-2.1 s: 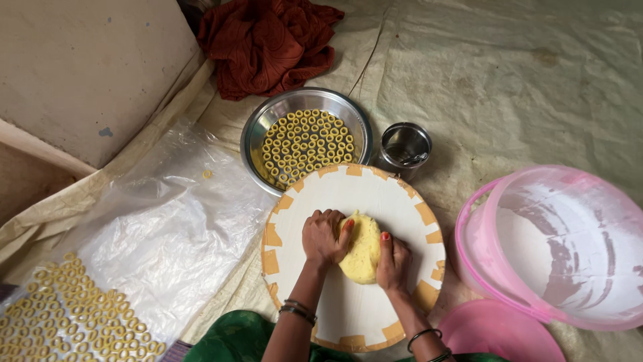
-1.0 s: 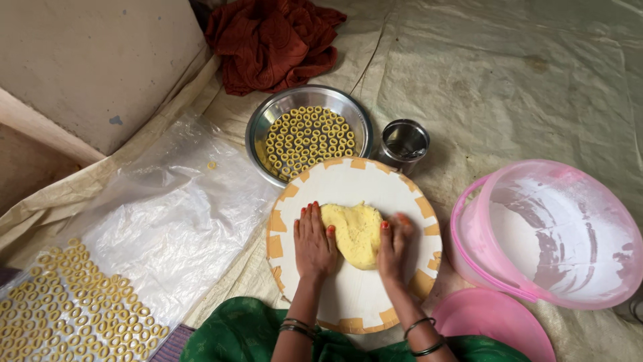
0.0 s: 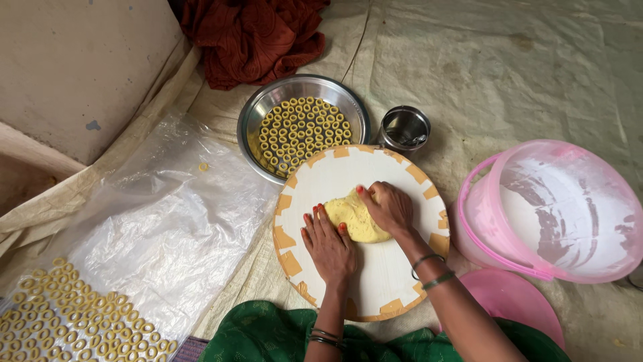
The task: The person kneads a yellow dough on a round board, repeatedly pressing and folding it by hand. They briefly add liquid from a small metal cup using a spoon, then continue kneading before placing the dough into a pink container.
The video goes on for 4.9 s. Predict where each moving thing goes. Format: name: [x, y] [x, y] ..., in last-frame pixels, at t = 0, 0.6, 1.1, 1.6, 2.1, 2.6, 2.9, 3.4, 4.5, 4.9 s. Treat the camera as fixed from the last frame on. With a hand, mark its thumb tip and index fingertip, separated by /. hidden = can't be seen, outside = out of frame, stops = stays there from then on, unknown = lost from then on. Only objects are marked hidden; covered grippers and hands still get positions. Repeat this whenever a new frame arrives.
yellow dough: [357, 217] [357, 210] [353, 200] [356, 210] [369, 213] [374, 205] [374, 207] [353, 203] [378, 205] [373, 203]
metal spoon: [408, 141] [408, 141] hidden hidden hidden hidden hidden hidden [411, 127] [422, 111]
left hand: [341, 224]/[319, 207] [338, 224]/[314, 207] [343, 221]/[313, 203] [336, 225]/[313, 207] [348, 228]/[323, 207] [369, 169]/[366, 163] [434, 129]/[422, 131] [434, 116]/[415, 128] [403, 111]/[396, 111] [409, 101]/[408, 102]
right hand: [359, 190]/[371, 197] [349, 224]/[353, 199] [351, 172]/[357, 181] [353, 237]/[362, 199] [393, 233]/[404, 202] [391, 221]/[407, 195] [402, 211]/[404, 196] [398, 207]/[399, 196] [398, 208]/[402, 195] [398, 208]/[404, 193]

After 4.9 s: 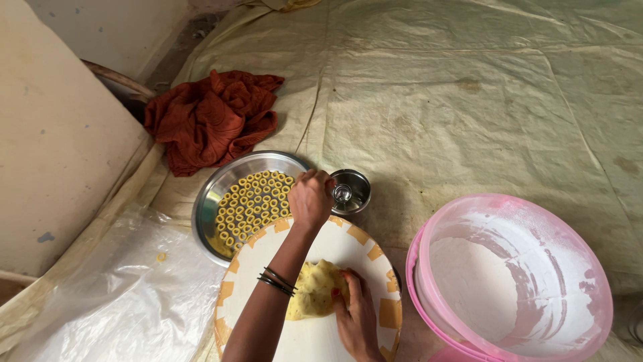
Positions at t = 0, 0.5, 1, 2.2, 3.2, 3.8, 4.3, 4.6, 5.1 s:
metal spoon: [336, 192] [334, 193] [334, 187] [283, 304] [278, 341] [261, 312] [307, 319] [304, 318] [295, 210]
left hand: [329, 180]/[328, 180] [308, 186]/[306, 187] [311, 184]/[309, 188] [272, 312]/[272, 317] outside [256, 338]/[252, 339] outside [296, 351]/[296, 358] [274, 207]/[271, 210]
right hand: [337, 292]/[344, 272] [338, 290]/[345, 272] [338, 290]/[345, 272] [350, 278]/[347, 266] [354, 276]/[348, 268] [351, 275]/[346, 267] [370, 270]/[353, 262] [371, 267]/[355, 260] [356, 276]/[348, 274]

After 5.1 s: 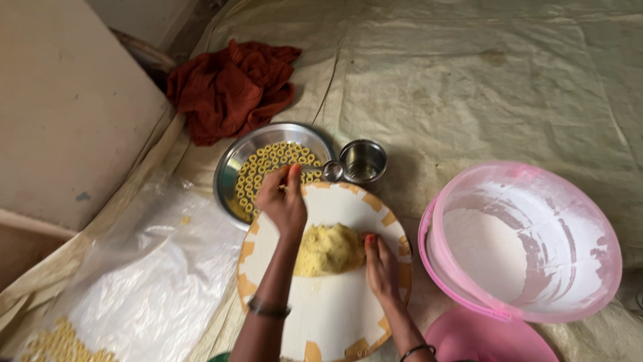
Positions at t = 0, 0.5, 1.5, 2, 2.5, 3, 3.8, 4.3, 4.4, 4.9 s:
yellow dough: [327, 250] [333, 248] [323, 255] [330, 290] [333, 252] [325, 242] [341, 272] [340, 290] [342, 284] [372, 245]
metal spoon: [315, 169] [354, 172] [360, 180] stops
left hand: [296, 167]/[293, 170] [341, 167]/[336, 170] [274, 258]/[274, 238] [265, 262]/[270, 242] [269, 265]/[271, 242] [268, 267]/[275, 244] [267, 269]/[275, 245] [267, 269]/[275, 244] [271, 268]/[276, 244] [276, 267]/[280, 244]
right hand: [372, 238]/[364, 237] [367, 237]/[360, 238] [285, 261]/[283, 230] [302, 332]/[291, 300] [289, 269]/[308, 245] [355, 203]/[325, 207] [322, 266]/[334, 239] [297, 310]/[312, 271] [303, 297]/[313, 267] [368, 211]/[368, 223]

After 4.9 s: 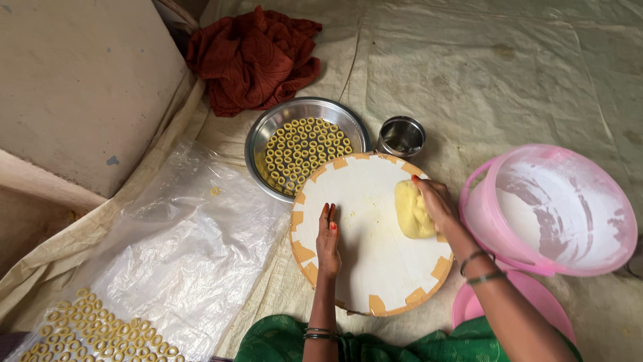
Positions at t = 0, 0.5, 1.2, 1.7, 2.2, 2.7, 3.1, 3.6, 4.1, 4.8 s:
yellow dough: [415, 209] [373, 213] [378, 239] [370, 216] [382, 232] [379, 216] [390, 249] [368, 202] [383, 234] [393, 242]
right hand: [415, 177]/[411, 189] [378, 219]/[377, 220] [347, 257]/[355, 229] [356, 207]/[360, 187] [362, 250]/[370, 213] [368, 207]/[383, 171] [380, 288]/[399, 241] [339, 184]/[349, 158] [349, 262]/[350, 232] [361, 281]/[363, 244]

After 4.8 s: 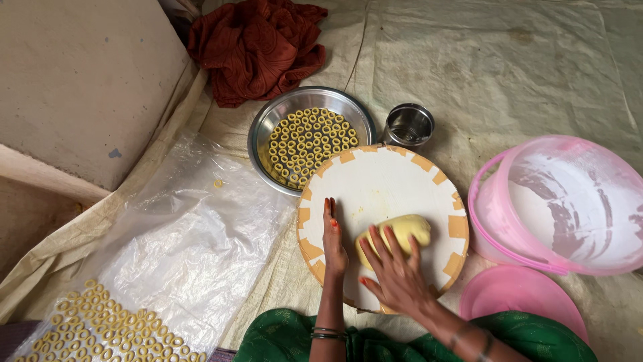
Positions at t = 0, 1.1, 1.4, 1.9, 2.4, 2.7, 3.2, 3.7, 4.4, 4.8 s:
yellow dough: [394, 238] [386, 225] [375, 221] [381, 240] [366, 222] [385, 229] [386, 228] [384, 222] [376, 231] [384, 226]
left hand: [334, 221]/[327, 199] [341, 219]/[337, 200] [352, 218]/[343, 200] [346, 217]/[341, 197] [334, 217]/[333, 201] [348, 205]/[344, 193] [374, 224]/[361, 215] [369, 217]/[354, 200] [350, 212]/[363, 209] [367, 193]/[370, 201]
right hand: [361, 279]/[363, 240] [401, 282]/[407, 249] [377, 197]/[382, 171] [375, 251]/[389, 216] [362, 212]/[371, 177] [438, 206]/[413, 188] [415, 211]/[399, 201] [422, 194]/[415, 190] [381, 209]/[376, 206] [409, 195]/[387, 199]

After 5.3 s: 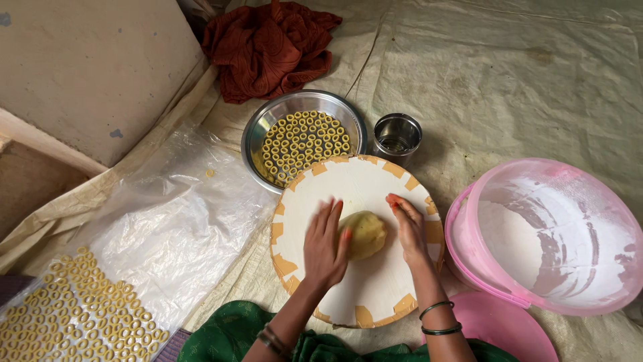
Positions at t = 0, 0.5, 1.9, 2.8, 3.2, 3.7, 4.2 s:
yellow dough: [361, 235] [360, 261] [347, 236] [364, 270] [362, 205] [364, 260] [367, 206]
left hand: [352, 230]/[339, 201] [394, 286]/[382, 247] [382, 217]/[363, 194] [394, 309]/[399, 273] [404, 182]/[384, 148] [400, 313]/[399, 268] [410, 184]/[384, 154]
right hand: [396, 204]/[389, 194] [400, 203]/[390, 196] [428, 200]/[389, 194] [418, 205]/[433, 193] [431, 194]/[429, 198] [437, 191]/[431, 196] [438, 193]/[435, 195]

